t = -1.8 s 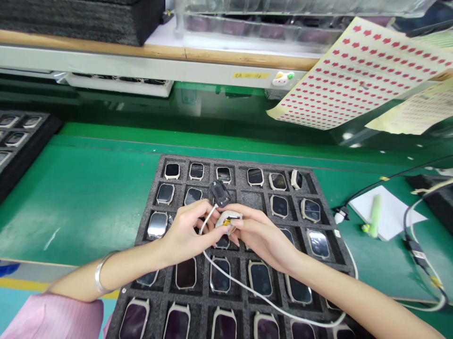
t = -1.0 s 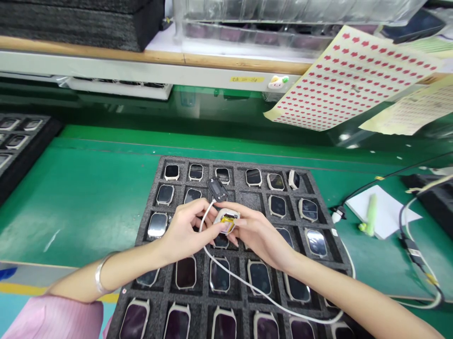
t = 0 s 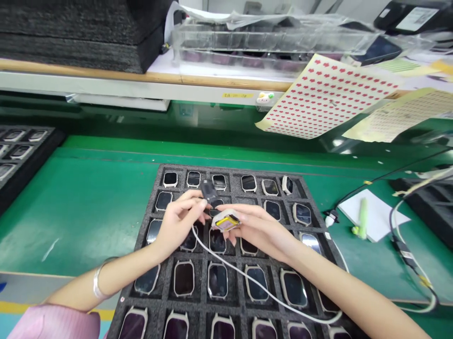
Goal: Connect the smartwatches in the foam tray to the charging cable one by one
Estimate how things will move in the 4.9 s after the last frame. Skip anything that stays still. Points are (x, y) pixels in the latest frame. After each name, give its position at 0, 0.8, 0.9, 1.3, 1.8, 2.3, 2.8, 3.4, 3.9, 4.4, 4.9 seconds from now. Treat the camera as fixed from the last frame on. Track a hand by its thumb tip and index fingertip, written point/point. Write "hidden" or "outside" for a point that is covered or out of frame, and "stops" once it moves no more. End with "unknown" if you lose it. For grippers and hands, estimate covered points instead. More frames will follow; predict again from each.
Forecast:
black charging puck with white cable: (210, 193) (212, 230) (211, 229) (213, 228) (208, 230) (205, 228) (197, 249) (207, 229) (213, 223) (212, 224) (211, 227)
left hand: (207, 203)/(205, 223) (225, 236)/(206, 244) (223, 235)/(206, 244) (225, 232)/(218, 247) (227, 234)/(223, 231) (226, 229)/(215, 231) (225, 233)/(224, 235) (228, 235)/(220, 229) (228, 228)/(227, 228) (224, 227)/(223, 232) (221, 230)/(222, 232)
right hand: (236, 216)/(217, 208) (226, 231)/(221, 206) (225, 232)/(222, 205) (225, 230)/(222, 207) (222, 233)/(218, 211) (216, 235)/(215, 209) (232, 223)/(220, 211) (222, 237)/(216, 208) (225, 220)/(221, 208) (225, 219)/(219, 207) (221, 233)/(220, 205)

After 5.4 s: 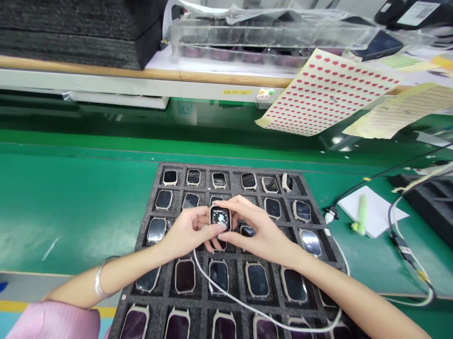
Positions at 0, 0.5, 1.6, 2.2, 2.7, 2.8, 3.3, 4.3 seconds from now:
black charging puck with white cable: (195, 254) (195, 242) (233, 232) (220, 213) (209, 200) (209, 201) (210, 209) (205, 228)
silver smartwatch: (220, 218) (218, 215) (255, 217) (328, 199) (323, 197) stops
silver smartwatch with loose back: (216, 201) (216, 201) (216, 201) hidden hidden hidden (221, 209) (219, 217)
left hand: (227, 226)/(223, 224) (224, 213)/(219, 225) (229, 241)/(225, 236) (224, 214)/(213, 223) (218, 218)/(216, 198) (217, 214)/(214, 202) (221, 221)/(217, 217) (229, 236)/(220, 227)
right hand: (222, 235)/(214, 204) (221, 220)/(211, 203) (257, 233)/(256, 207) (309, 193)/(303, 184) (219, 214)/(221, 202) (218, 213)/(219, 204) (223, 218)/(218, 197) (225, 228)/(210, 206)

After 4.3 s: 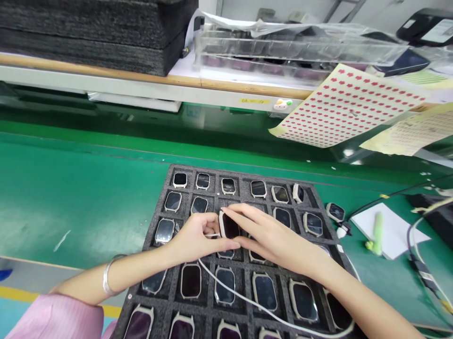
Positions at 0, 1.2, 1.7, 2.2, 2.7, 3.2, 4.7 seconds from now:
black charging puck with white cable: (214, 234) (213, 230) (201, 228) (192, 224) (183, 235) (167, 272) (180, 240)
silver smartwatch with loose back: (229, 224) (229, 222) (229, 208) (229, 199) (229, 190) (228, 182) (228, 182)
silver smartwatch: (199, 205) (199, 205) (199, 205) (201, 204) (194, 224) (188, 231) (192, 233)
left hand: (239, 245)/(229, 234) (233, 230)/(228, 229) (208, 247)/(210, 233) (200, 239)/(198, 229) (202, 247)/(200, 227) (197, 237)/(191, 234) (199, 238)/(201, 227)
right hand: (234, 236)/(221, 213) (227, 232)/(224, 211) (230, 216)/(224, 196) (202, 207)/(204, 198) (198, 236)/(189, 218) (192, 242)/(187, 220) (199, 249)/(194, 219)

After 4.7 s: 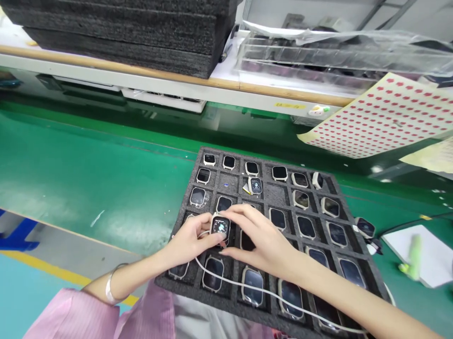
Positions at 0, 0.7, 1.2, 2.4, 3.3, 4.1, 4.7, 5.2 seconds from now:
black charging puck with white cable: (205, 234) (222, 224) (216, 213) (197, 230) (197, 229) (196, 228) (212, 224) (207, 224)
silver smartwatch: (220, 228) (230, 180) hidden (228, 181) stops
silver smartwatch: (203, 175) (203, 175) (204, 173) (211, 222) (210, 222) (208, 222) (207, 174) (208, 175)
left hand: (226, 234)/(225, 225) (228, 237)/(225, 226) (224, 226)/(220, 220) (221, 230)/(219, 225) (219, 228)/(220, 220) (217, 228)/(218, 221) (219, 244)/(220, 231) (215, 237)/(215, 231)
right hand: (225, 244)/(222, 215) (231, 185)/(230, 174) (201, 181)/(205, 172) (214, 234)/(208, 212) (211, 236)/(208, 212) (210, 233)/(206, 211) (205, 181)/(205, 166) (196, 206)/(205, 193)

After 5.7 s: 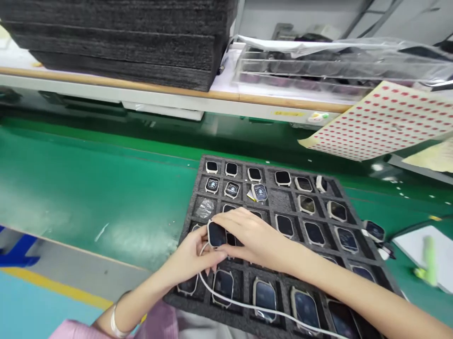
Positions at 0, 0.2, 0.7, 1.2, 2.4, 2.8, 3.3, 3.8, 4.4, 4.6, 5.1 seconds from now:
black charging puck with white cable: (205, 246) (204, 247) (200, 249) (202, 252) (218, 241) (219, 244) (215, 235) (203, 250) (201, 255) (201, 255) (212, 245)
silver smartwatch: (217, 234) (216, 235) (213, 241) (215, 244) (219, 202) (204, 208) stops
silver smartwatch: (229, 209) (229, 209) (229, 209) (229, 209) hidden (227, 213) (233, 211) (216, 240) (215, 248) (216, 249) (223, 242)
left hand: (229, 253)/(225, 239) (227, 242)/(223, 241) (225, 246)/(220, 248) (224, 251)/(224, 247) (230, 267)/(225, 251) (229, 265)/(227, 251) (227, 258)/(225, 241) (228, 248)/(223, 245) (224, 256)/(225, 248) (224, 255)/(224, 249) (228, 260)/(227, 244)
right hand: (219, 248)/(212, 232) (221, 246)/(211, 230) (216, 250)/(208, 232) (216, 256)/(211, 236) (213, 216)/(212, 201) (220, 218)/(221, 208) (230, 219)/(231, 206) (217, 252)/(210, 230) (216, 262)/(212, 236) (217, 264)/(213, 237) (224, 248)/(220, 229)

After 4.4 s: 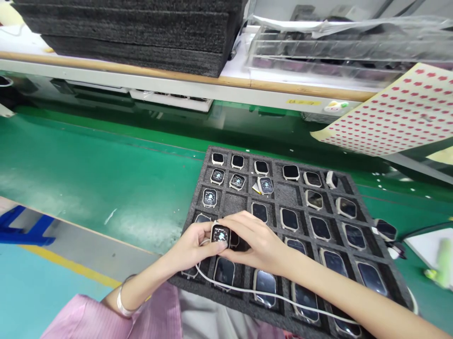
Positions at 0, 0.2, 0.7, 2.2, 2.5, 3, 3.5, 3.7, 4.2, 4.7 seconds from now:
black charging puck with white cable: (205, 241) (206, 241) (216, 233) (225, 274) (225, 275) (225, 276) (224, 275) (224, 276) (223, 278) (223, 280)
silver smartwatch: (220, 235) (221, 236) (228, 230) (233, 207) stops
silver smartwatch: (260, 212) (260, 212) hidden (255, 238) (255, 240) (254, 241) (255, 242) stops
left hand: (229, 243)/(230, 237) (228, 243)/(229, 237) (232, 247)/(232, 233) (263, 245)/(255, 243) (265, 248)/(256, 245) (262, 249)/(255, 245) (264, 249)/(256, 245) (263, 249)/(256, 245) (261, 252)/(257, 247) (258, 253)/(257, 247)
right hand: (221, 248)/(217, 224) (221, 250)/(218, 225) (229, 236)/(225, 218) (254, 253)/(248, 226) (252, 256)/(248, 227) (251, 258)/(247, 228) (250, 259)/(246, 228) (249, 259)/(247, 229) (249, 257)/(247, 235) (250, 257)/(248, 234)

